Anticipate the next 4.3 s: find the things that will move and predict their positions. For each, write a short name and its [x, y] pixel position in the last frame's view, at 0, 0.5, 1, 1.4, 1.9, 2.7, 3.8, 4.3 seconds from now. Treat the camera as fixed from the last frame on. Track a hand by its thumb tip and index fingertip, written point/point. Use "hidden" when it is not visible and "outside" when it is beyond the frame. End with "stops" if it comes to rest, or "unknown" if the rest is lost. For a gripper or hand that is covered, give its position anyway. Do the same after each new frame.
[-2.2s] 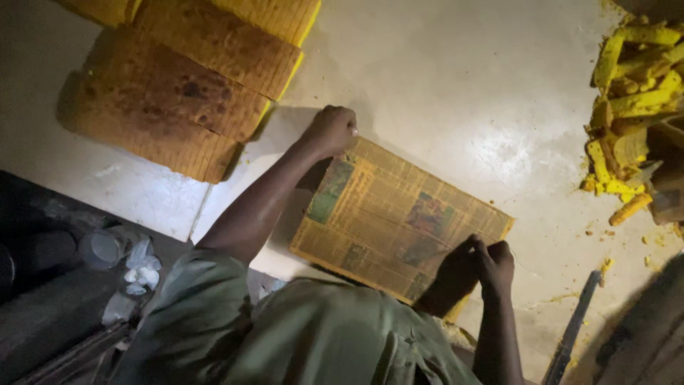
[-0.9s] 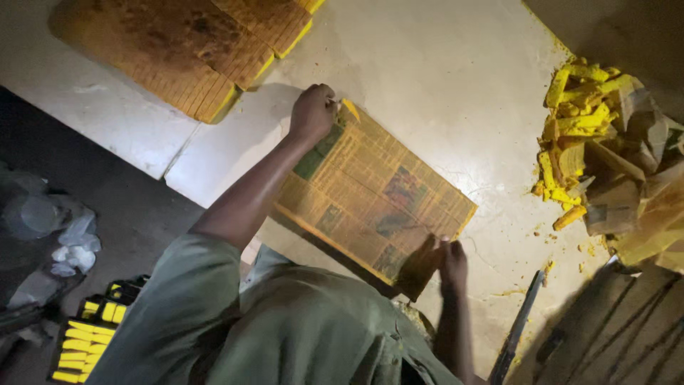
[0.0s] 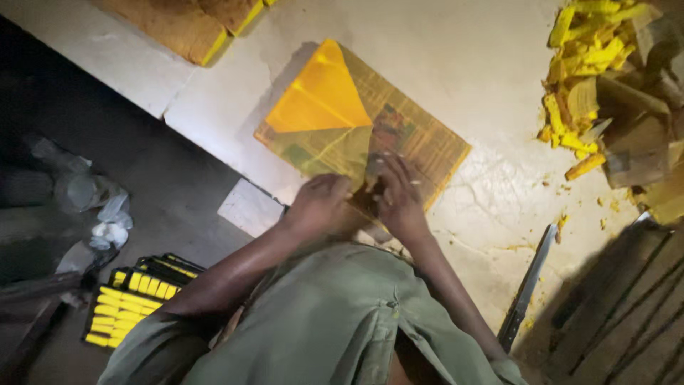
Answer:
greasy newspaper lining sheet: [385, 139] [413, 124] [413, 124] [413, 124] [413, 124] [413, 124] [404, 134] [420, 133]
thin newspaper strip: hidden hidden [338, 192] [317, 178] [318, 274] hidden hidden hidden
left hand: [347, 206]/[348, 188] [323, 206]/[331, 195] [277, 134]/[275, 129] [269, 143]/[271, 135] [274, 300]/[270, 296] [270, 148]/[275, 142] [339, 50]/[340, 49] [451, 41]/[440, 49]
right hand: [375, 196]/[381, 169] [586, 221]/[586, 215] [568, 169]/[604, 156] [396, 202]/[403, 186] [366, 242]/[362, 224] [448, 244]/[459, 238] [433, 233]/[436, 226] [442, 203]/[439, 205]

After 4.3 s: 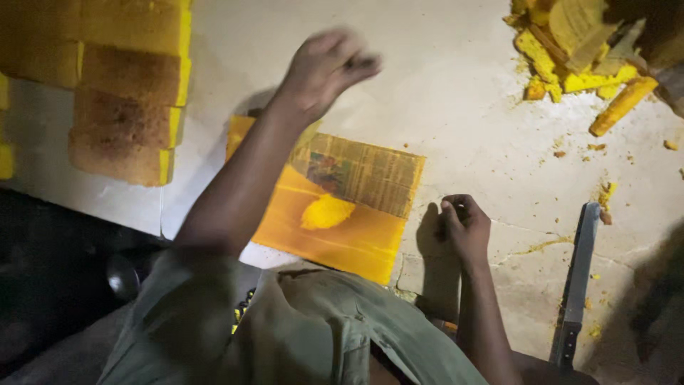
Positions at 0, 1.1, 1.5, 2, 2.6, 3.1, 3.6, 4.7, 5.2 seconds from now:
large yellow sponge cake slab: [326, 200] [326, 200] [326, 200] [326, 200] [326, 200] [326, 200] [343, 175] [370, 67] [370, 67]
greasy newspaper lining sheet: [358, 169] [369, 159] [400, 166] outside outside stops
left hand: [353, 46]/[347, 60] [322, 129]/[299, 94] [349, 125]/[356, 115] [243, 136]/[246, 120] [240, 212]/[221, 194] [272, 232]/[257, 218] [285, 192]/[306, 192] [481, 321]/[505, 293] [259, 113]/[236, 83]
right hand: [447, 203]/[446, 203] [343, 178]/[356, 155] [373, 140]/[378, 143] outside [454, 220]/[446, 219] [455, 228]/[451, 214] [462, 216]/[449, 225] [369, 277]/[365, 253] [469, 116]/[505, 89]

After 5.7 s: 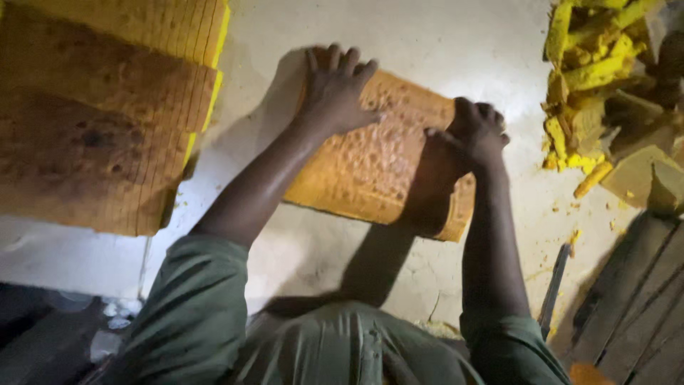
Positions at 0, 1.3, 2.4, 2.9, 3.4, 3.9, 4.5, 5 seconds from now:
large yellow sponge cake slab: [383, 150] [366, 245] stops
long knife with black handle: [554, 291] [422, 236] [384, 209] [366, 246] [359, 261] [348, 171] [342, 176] [332, 204]
left hand: [379, 120]/[372, 59] [283, 253]/[278, 217] [328, 276]/[348, 238] [330, 268]/[348, 232] [325, 270]/[343, 232] [285, 269]/[292, 224] [280, 267]/[287, 227] [269, 236]/[290, 216]
right hand: [428, 136]/[457, 97] [395, 269]/[411, 255] [355, 229]/[379, 221] [347, 267]/[367, 249] [342, 292]/[358, 278] [322, 221]/[341, 206] [309, 224]/[339, 213] [308, 249]/[328, 233]

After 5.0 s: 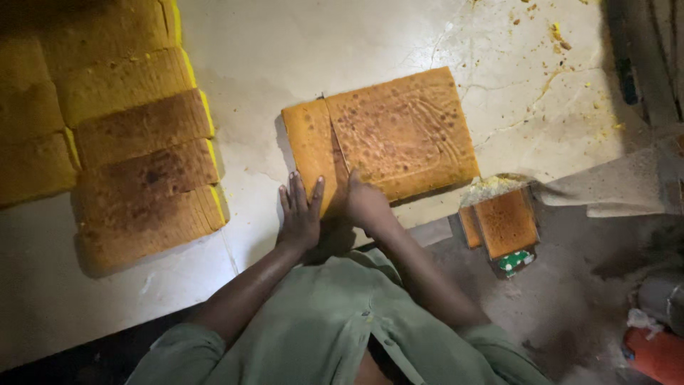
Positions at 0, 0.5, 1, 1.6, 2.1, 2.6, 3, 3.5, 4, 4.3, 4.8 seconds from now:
large yellow sponge cake slab: [381, 141] [381, 141] [381, 141] [381, 141] [381, 141] [381, 141] [381, 141] [365, 137] [390, 117] [468, 110] [504, 96]
long knife with black handle: [340, 144] [348, 169] [366, 229] [424, 148] [404, 95] [411, 95] [429, 175] [420, 191] [445, 231] [477, 195] [463, 153]
left hand: [316, 210]/[319, 179] [341, 214]/[319, 172] [338, 203]/[313, 159] [335, 214]/[306, 173] [337, 224]/[307, 181] [416, 191]/[404, 151] [413, 184]/[404, 146] [379, 190]/[374, 160] [339, 131]/[329, 108] [411, 114]/[406, 93] unknown
right hand: [348, 196]/[357, 176] [360, 213]/[365, 194] [377, 266]/[380, 241] [433, 206]/[440, 193] [414, 150]/[420, 132] [399, 137]/[414, 114] [444, 217]/[443, 197] [429, 220]/[429, 205] [423, 276]/[436, 273] [451, 247]/[460, 243] [461, 213]/[469, 199]

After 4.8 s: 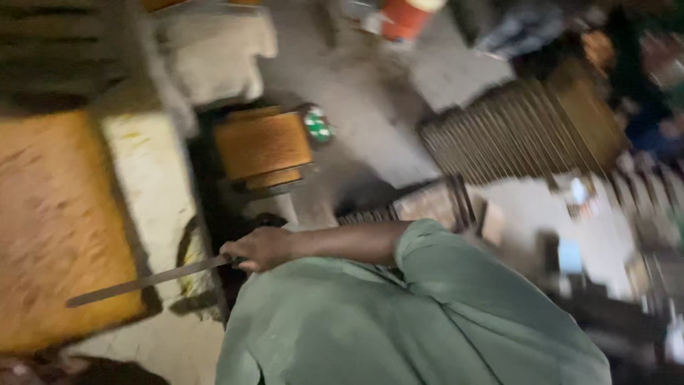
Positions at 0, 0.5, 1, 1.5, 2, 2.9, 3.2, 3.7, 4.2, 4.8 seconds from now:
large yellow sponge cake slab: [74, 239] [53, 190] stops
long knife with black handle: [160, 278] [242, 356] outside [119, 210] [113, 231] [210, 321] [150, 362] [201, 326] [233, 262] outside
narrow rectangular cake slice: hidden hidden hidden hidden [105, 329] outside outside outside outside outside
right hand: [240, 271]/[225, 257] [233, 301]/[227, 308] outside [106, 211]/[104, 193] [196, 249]/[179, 247] [275, 300]/[247, 292] [230, 322]/[198, 320] [278, 302]/[246, 298] [293, 256]/[272, 246] [209, 381]/[169, 378]

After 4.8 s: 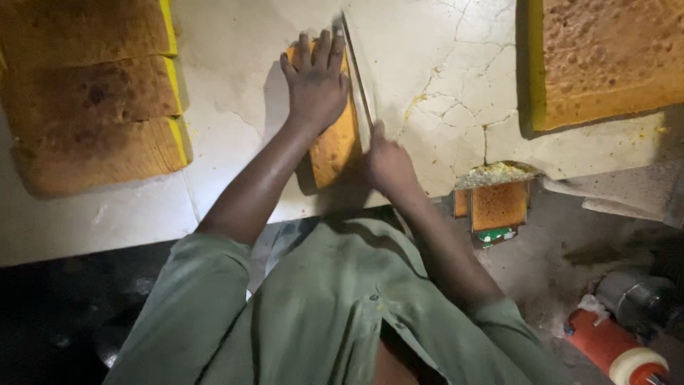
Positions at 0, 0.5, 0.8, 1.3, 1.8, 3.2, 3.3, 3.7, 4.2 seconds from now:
long knife with black handle: [359, 80] [355, 86] [354, 89] [367, 186] [383, 150] [415, 153] [414, 155] [413, 119] [411, 110]
narrow rectangular cake slice: [326, 112] [326, 109] [326, 109] [326, 109] [301, 58] [357, 165] stops
thin yellow cake trimming: hidden hidden hidden [357, 117] [366, 101] hidden hidden hidden hidden
left hand: [347, 75]/[339, 30] [350, 73]/[339, 29] [353, 136]/[344, 98] [351, 127]/[341, 88] [314, 122]/[326, 103] [381, 182]/[383, 129] [398, 166]/[391, 125] [415, 149]/[405, 117] [411, 143]/[402, 110]
right hand: [366, 153]/[380, 121] [363, 153]/[371, 129] [354, 151]/[366, 132] [374, 245]/[381, 221] [396, 204]/[405, 191] [425, 220]/[432, 196] [421, 223]/[430, 202] [420, 193]/[433, 166] [409, 189]/[428, 154]

